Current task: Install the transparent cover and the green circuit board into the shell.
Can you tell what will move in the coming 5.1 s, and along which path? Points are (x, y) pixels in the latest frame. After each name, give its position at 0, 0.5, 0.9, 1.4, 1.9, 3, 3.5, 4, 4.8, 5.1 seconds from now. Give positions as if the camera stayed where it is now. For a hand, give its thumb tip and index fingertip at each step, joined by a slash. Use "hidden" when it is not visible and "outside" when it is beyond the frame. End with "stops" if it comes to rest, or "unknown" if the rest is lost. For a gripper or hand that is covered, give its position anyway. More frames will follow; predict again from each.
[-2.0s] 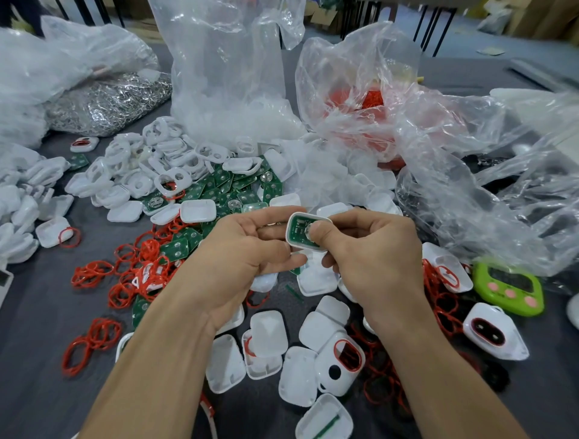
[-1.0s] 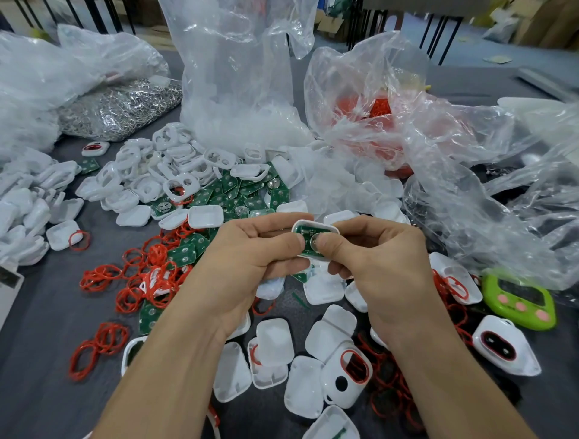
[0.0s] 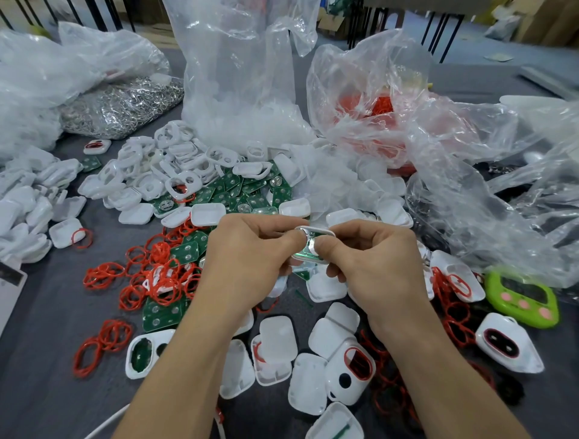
white plastic shell: (313, 244) (309, 249) (311, 249) (311, 245) (311, 246) (310, 239) (310, 241) (311, 233) (324, 227) (317, 225)
green circuit board: (311, 245) (309, 250) (309, 250) (309, 246) (311, 246) (309, 239) (308, 241) (311, 230) (324, 224) (317, 222)
left hand: (300, 232)/(308, 225) (294, 237)/(301, 230) (298, 236)/(301, 229) (303, 229)/(303, 223) (300, 233)/(303, 223) (294, 230)/(308, 222) (293, 231)/(303, 222) (302, 218)/(301, 208) (318, 271)/(318, 196) (321, 259)/(321, 197)
right hand: (312, 238)/(319, 232) (309, 242)/(314, 236) (305, 243)/(314, 237) (311, 239)/(317, 233) (311, 238)/(318, 231) (313, 234)/(317, 234) (311, 234)/(316, 232) (309, 232)/(309, 239) (324, 227)/(316, 226) (324, 229)/(340, 194)

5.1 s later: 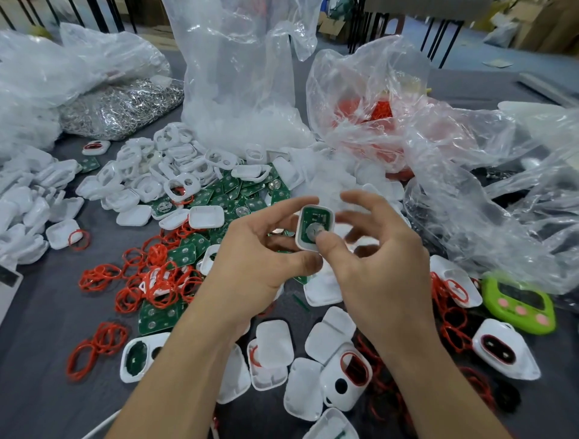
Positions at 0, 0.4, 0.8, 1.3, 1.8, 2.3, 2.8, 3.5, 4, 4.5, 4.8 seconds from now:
white plastic shell: (315, 229) (313, 232) (311, 231) (316, 237) (315, 250) (317, 255) (320, 254) (324, 251) (324, 246) (322, 241) (323, 242)
green circuit board: (315, 226) (313, 231) (311, 232) (359, 215) (331, 246) (322, 252) (324, 253) (326, 251) (326, 244) stops
left hand: (319, 264)/(319, 201) (322, 262)/(319, 206) (321, 263)/(317, 207) (311, 272)/(324, 211) (319, 277)/(335, 224) (314, 283)/(336, 227) (312, 284)/(334, 227) (319, 287)/(333, 227) (321, 281)/(335, 225) (319, 277)/(329, 217) (321, 279)/(332, 218)
right hand: (322, 233)/(338, 198) (323, 242)/(323, 217) (319, 246)/(321, 232) (371, 211)/(377, 202) (343, 235)/(339, 232) (336, 239)/(331, 235) (332, 238)/(329, 231) (334, 236)/(331, 227) (363, 213)/(360, 209) (337, 230)/(333, 229) (334, 232)/(331, 232)

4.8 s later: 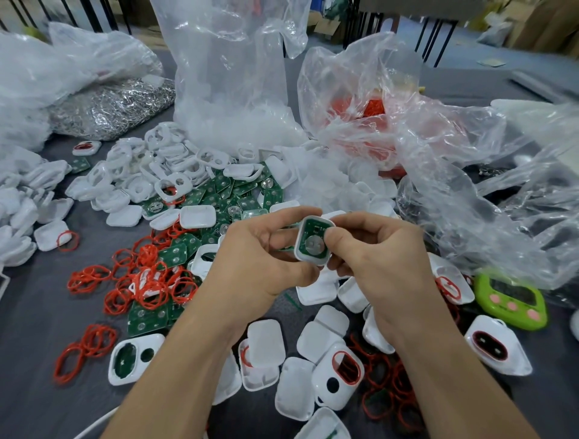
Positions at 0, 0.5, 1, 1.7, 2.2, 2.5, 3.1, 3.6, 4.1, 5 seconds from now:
white plastic shell: (314, 240) (314, 238) (318, 242) (315, 246) (308, 238) (308, 241) (313, 256) stops
green circuit board: (315, 239) (314, 236) (318, 240) (315, 243) (309, 238) (310, 247) (317, 252) stops
left hand: (313, 277)/(323, 216) (313, 273)/(323, 213) (312, 273)/(323, 217) (305, 272)/(321, 218) (304, 271)/(312, 214) (303, 276)/(312, 219) (301, 288)/(320, 232) (302, 287)/(321, 233) (304, 287)/(322, 233) (309, 290)/(324, 234)
right hand: (325, 230)/(322, 230) (323, 228)/(321, 223) (322, 233)/(320, 226) (319, 238)/(316, 228) (303, 248)/(309, 214) (317, 241)/(322, 239) (324, 237)/(327, 242) (319, 239)/(325, 246) (322, 235)/(325, 241) (315, 232)/(319, 237)

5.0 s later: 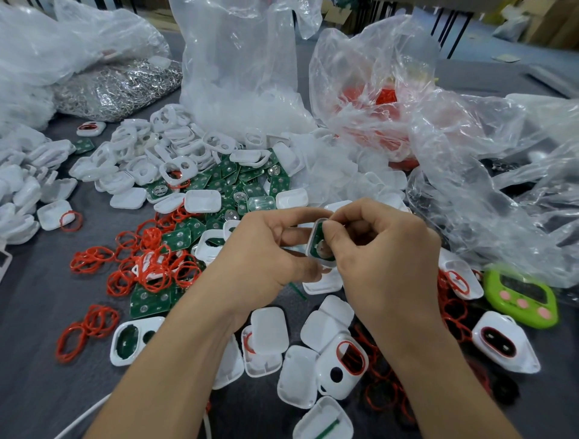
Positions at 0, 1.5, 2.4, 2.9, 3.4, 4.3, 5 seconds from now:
left hand: (314, 279)/(332, 222) (307, 277)/(331, 225) (307, 277)/(330, 224) (312, 271)/(329, 217) (319, 237)/(332, 229) (316, 228)/(332, 220) (312, 230)/(328, 225)
right hand: (323, 220)/(327, 225) (337, 226)/(335, 223) (327, 231)/(328, 229) (347, 222)/(338, 220) (330, 228)/(328, 226) (329, 230)/(325, 218) (327, 228)/(326, 214)

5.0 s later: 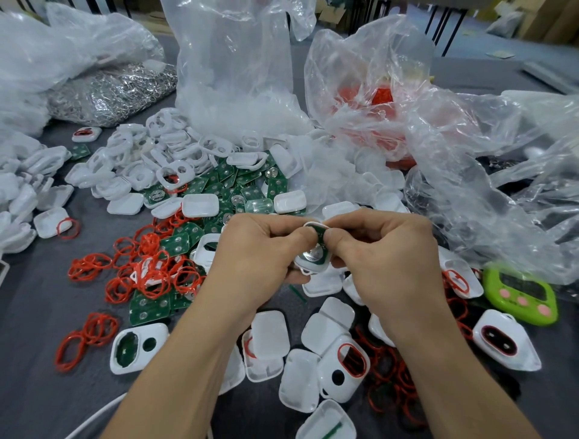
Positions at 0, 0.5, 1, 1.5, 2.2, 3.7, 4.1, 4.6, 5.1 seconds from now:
white plastic shell: (314, 247) (323, 243) (315, 235) (292, 220) (302, 224) (321, 245) (321, 247) (320, 245) (319, 242)
green circuit board: (316, 246) (324, 241) (316, 233) (292, 218) (302, 223) (321, 243) (314, 246) hidden hidden
white back cover: hidden hidden (342, 242) (342, 242) (365, 210) (345, 228) (332, 238) (325, 243) (323, 240)
left hand: (311, 232)/(327, 228) (321, 280)/(333, 218) (320, 272)/(328, 215) (307, 251)/(302, 203) (313, 255)/(308, 206) (319, 279)/(338, 225) (318, 280)/(335, 220) (321, 278)/(333, 218) (326, 269)/(336, 215)
right hand: (326, 231)/(324, 216) (337, 227)/(331, 215) (366, 217)/(359, 209) (334, 255)/(335, 229) (370, 213)/(360, 201) (348, 220)/(350, 209) (337, 223)/(336, 211) (329, 227)/(329, 214) (329, 222)/(325, 210)

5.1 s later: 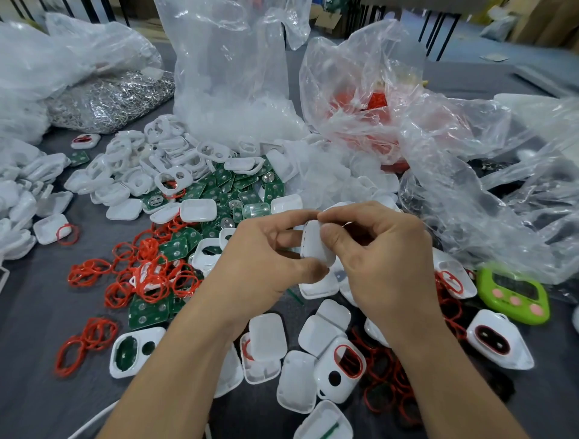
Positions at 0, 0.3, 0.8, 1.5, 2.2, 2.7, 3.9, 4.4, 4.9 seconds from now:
green circuit board: hidden hidden hidden (317, 235) (320, 243) (318, 252) (319, 243) (311, 236) (311, 239)
white back cover: (318, 243) (316, 237) (316, 240) (367, 286) stops
white back cover: (377, 331) (377, 331) (377, 331) (377, 331) (377, 331) (377, 331) (377, 331) (377, 331) (383, 317)
left hand: (321, 271)/(331, 218) (319, 269)/(327, 219) (316, 275)/(324, 218) (319, 272)/(325, 214) (313, 233)/(329, 223) (313, 234)/(334, 224) (321, 272)/(326, 218) (314, 277)/(319, 217) (312, 278)/(320, 222)
right hand: (324, 225)/(320, 214) (328, 218)/(326, 211) (327, 231)/(331, 219) (338, 224)/(328, 224) (328, 241)/(318, 234) (321, 235)/(321, 242) (325, 229)/(320, 234) (385, 342)/(377, 301) (376, 298)/(380, 299)

